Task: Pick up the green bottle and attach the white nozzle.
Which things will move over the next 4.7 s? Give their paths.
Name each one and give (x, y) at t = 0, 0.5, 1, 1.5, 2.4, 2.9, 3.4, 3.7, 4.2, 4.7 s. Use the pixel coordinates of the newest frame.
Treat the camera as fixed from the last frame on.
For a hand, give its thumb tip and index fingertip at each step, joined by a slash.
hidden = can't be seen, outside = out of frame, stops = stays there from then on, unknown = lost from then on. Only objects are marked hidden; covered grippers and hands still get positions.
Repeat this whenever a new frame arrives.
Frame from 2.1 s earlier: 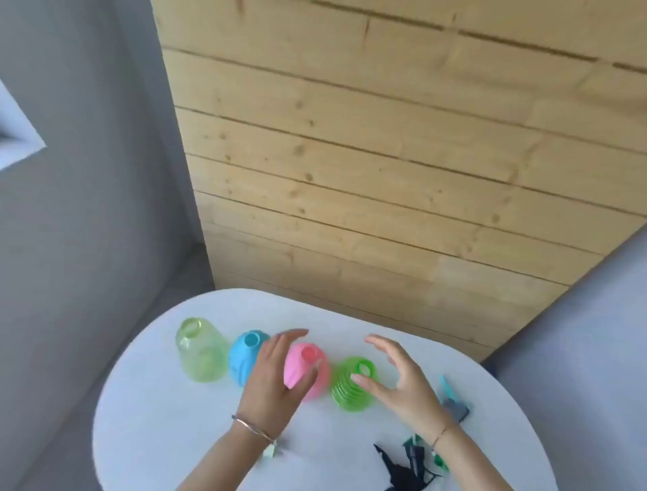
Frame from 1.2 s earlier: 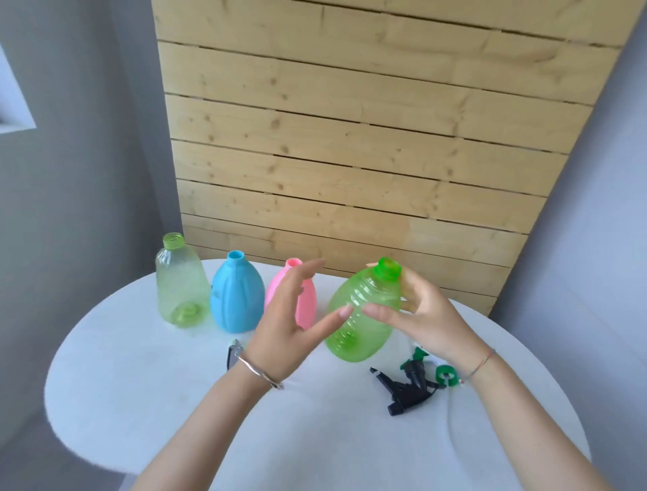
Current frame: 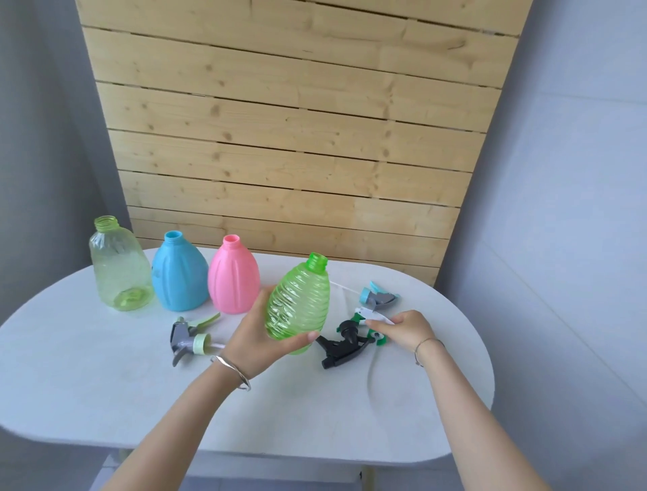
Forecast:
green ribbed bottle: (299, 304) (290, 306) (196, 320) (160, 321) (200, 322) (219, 358) (208, 368) stops
white nozzle with green trigger: (373, 321) (398, 274) (330, 187) (299, 181) (240, 222) (216, 289) (221, 287) (214, 294) stops
left hand: (316, 334)/(293, 291) (307, 337)/(281, 292) (216, 351)/(196, 300) (184, 355)/(167, 300) (211, 338)/(220, 299) (242, 384)/(223, 318) (210, 282)/(215, 290) (202, 293)/(211, 292) (200, 293)/(205, 294) (201, 294)/(205, 295)
right hand: (364, 321)/(401, 326) (388, 278)/(406, 276) (322, 208)/(322, 204) (285, 202)/(290, 190) (234, 251)/(224, 256) (217, 315)/(209, 313) (225, 309)/(212, 306) (207, 323)/(200, 304) (201, 329)/(202, 302) (200, 332)/(205, 305)

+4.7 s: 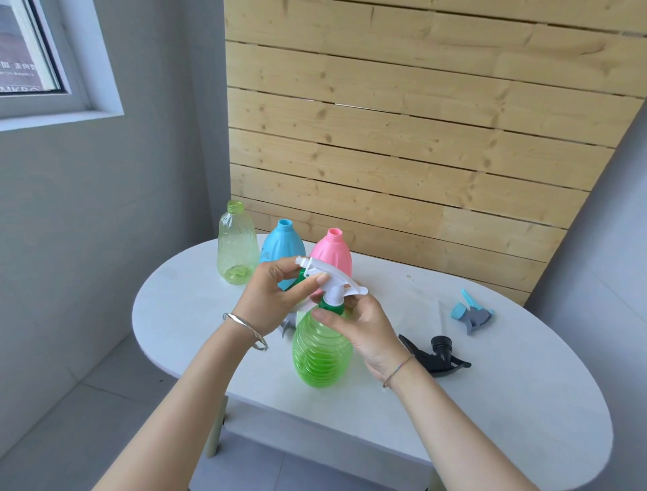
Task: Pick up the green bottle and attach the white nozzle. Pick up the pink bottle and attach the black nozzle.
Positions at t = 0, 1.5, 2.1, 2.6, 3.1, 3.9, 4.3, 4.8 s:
green ribbed bottle: (322, 348) (343, 311) (385, 275) (372, 279) (374, 278) stops
white nozzle with green trigger: (332, 280) (381, 229) (406, 223) (387, 231) stops
pink bottle: (332, 258) (332, 258) (332, 258) (332, 258) (332, 258) (325, 267) (328, 258) (364, 329)
left hand: (323, 276)/(328, 277) (356, 328)/(346, 285) (319, 272)/(312, 256) (316, 275)/(311, 257) (314, 275)/(308, 256) (310, 264)/(304, 247) (336, 281)/(306, 242) (379, 353)/(360, 291)
right hand: (316, 310)/(318, 288) (367, 261)/(357, 252) (387, 241)/(393, 230) (370, 247)/(377, 237) (368, 250)/(381, 234) (317, 241)/(319, 220) (333, 232)/(330, 219) (412, 299)/(415, 276)

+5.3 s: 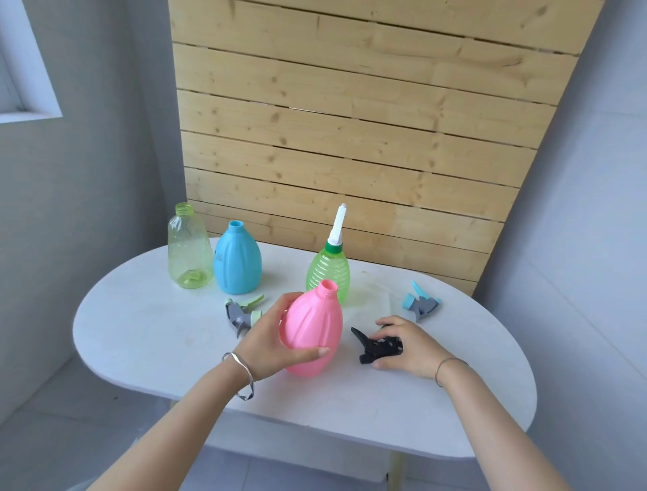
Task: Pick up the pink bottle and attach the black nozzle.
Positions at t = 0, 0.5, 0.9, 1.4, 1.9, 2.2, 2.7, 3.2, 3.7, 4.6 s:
pink bottle: (312, 330) (306, 325) (299, 326) (308, 331) (297, 334) (296, 336) (296, 336) (292, 339) stops
black nozzle: (378, 347) (397, 256) (419, 216) (348, 244) (299, 264) (304, 270) (298, 267) (307, 273) (311, 274) (287, 281)
left hand: (328, 351)/(311, 296) (321, 347)/(303, 290) (315, 345)/(297, 291) (323, 355)/(310, 296) (315, 353)/(300, 297) (277, 268)/(272, 246) (294, 262)/(293, 257) (304, 343)/(304, 296) (302, 346)/(302, 303) (303, 346)/(305, 304)
right hand: (372, 366)/(367, 339) (405, 238)/(382, 246) (443, 197)/(391, 204) (356, 219)/(323, 240) (282, 262)/(293, 271) (301, 296)/(297, 278) (296, 294)/(296, 280) (286, 308)/(298, 292) (288, 300)/(283, 290) (291, 302)/(284, 289)

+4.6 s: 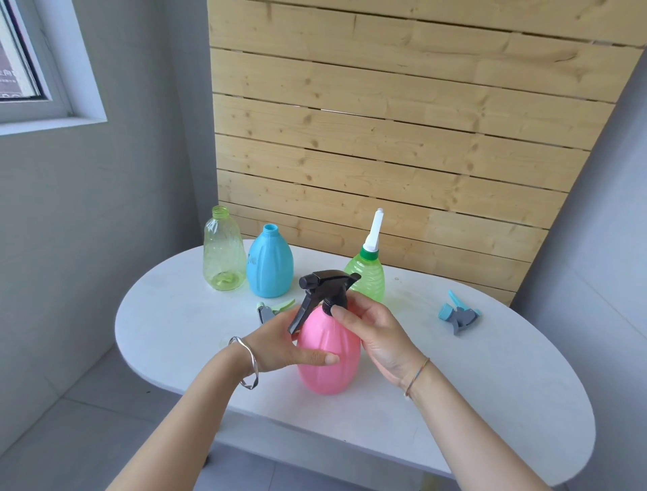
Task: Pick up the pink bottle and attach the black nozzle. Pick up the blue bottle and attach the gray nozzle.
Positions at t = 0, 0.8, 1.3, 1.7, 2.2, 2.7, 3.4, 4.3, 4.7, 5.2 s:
pink bottle: (329, 350) (332, 334) (310, 318) (314, 255) (310, 265) (310, 275) (311, 274) stops
black nozzle: (326, 289) (356, 238) (348, 222) (350, 185) (321, 213) (324, 223) stops
blue bottle: (270, 262) (270, 262) (270, 262) (270, 262) (270, 262) (270, 262) (270, 262) (264, 264) (266, 258) (350, 312)
left hand: (342, 358)/(342, 313) (334, 353)/(348, 314) (315, 331)/(326, 289) (263, 259)/(264, 257) (253, 262)/(254, 256) (251, 261)/(254, 255) (254, 262)/(257, 256) (235, 254)/(236, 247) (286, 261)/(257, 222) (374, 319)/(350, 280)
right hand: (330, 311)/(321, 297) (361, 273)/(342, 253) (342, 258)/(329, 245) (326, 213)/(330, 199) (306, 233)/(312, 226) (308, 240)/(315, 233) (308, 244)/(320, 230) (263, 236)/(259, 221) (274, 221)/(281, 200) (431, 258)/(433, 256)

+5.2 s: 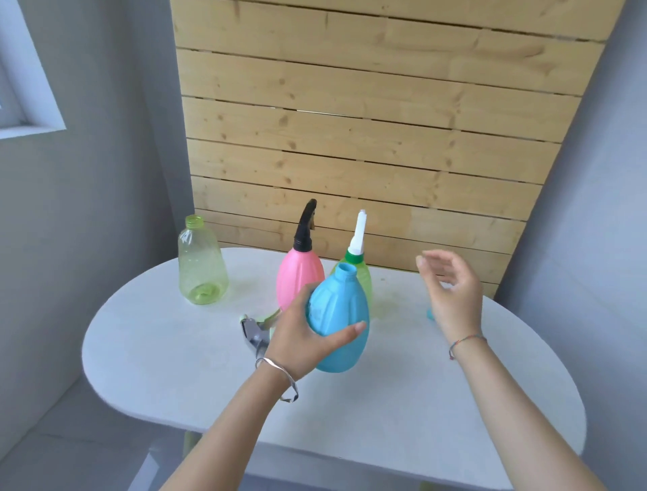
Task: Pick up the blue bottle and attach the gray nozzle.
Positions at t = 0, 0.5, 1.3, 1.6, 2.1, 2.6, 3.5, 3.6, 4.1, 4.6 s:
blue bottle: (339, 320) (350, 324) (316, 330) (299, 324) (270, 309) (320, 337) (312, 357) stops
gray nozzle with blue trigger: (432, 315) (439, 313) (406, 265) (398, 251) (408, 242) (380, 251) (335, 285) (332, 282) (332, 284) (321, 293)
left hand: (363, 327)/(336, 286) (375, 332)/(347, 291) (340, 338)/(317, 294) (322, 331)/(298, 292) (296, 314)/(263, 276) (344, 350)/(323, 294) (305, 285)/(311, 276) (307, 289)/(309, 280) (322, 389)/(312, 316) (323, 390)/(313, 319)
right hand: (417, 258)/(420, 256) (427, 319)/(434, 300) (399, 219)/(391, 233) (385, 230)/(380, 237) (387, 233)/(387, 230) (353, 261)/(364, 241) (316, 306)/(321, 275) (324, 306)/(326, 271) (318, 314)/(308, 290) (312, 321)/(311, 303)

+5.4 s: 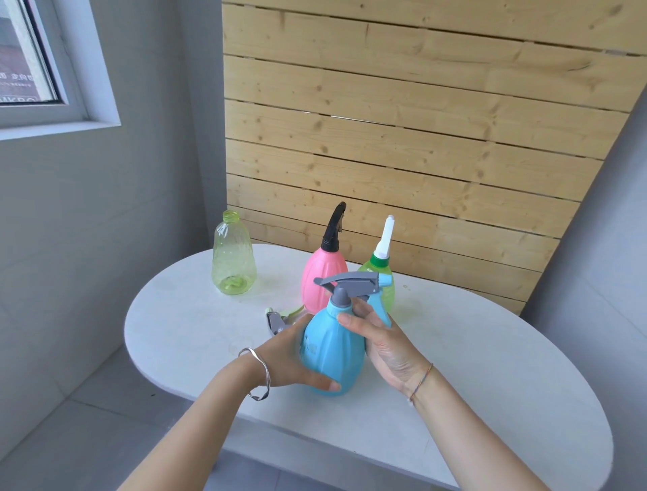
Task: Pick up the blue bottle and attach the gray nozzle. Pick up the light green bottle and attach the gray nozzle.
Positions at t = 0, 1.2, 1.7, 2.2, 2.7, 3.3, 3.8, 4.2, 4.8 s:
blue bottle: (333, 350) (348, 308) (339, 312) (273, 268) (255, 257) (265, 268) stops
gray nozzle with blue trigger: (356, 286) (413, 238) (391, 230) (322, 205) (283, 203) (287, 217) (287, 218) (280, 213) (280, 213)
left hand: (341, 384)/(336, 313) (348, 322)/(345, 295) (348, 334)/(343, 285) (301, 298)/(269, 246) (215, 256)/(205, 238) (214, 253)/(208, 239) (216, 253)/(211, 240) (216, 257)/(209, 247) (212, 255)/(205, 246)
right hand: (335, 317)/(330, 287) (382, 249)/(367, 238) (370, 248)/(351, 244) (293, 222)/(293, 222) (265, 221)/(266, 210) (273, 232)/(272, 224) (274, 234)/(275, 227) (264, 221)/(283, 196) (267, 214)/(289, 187)

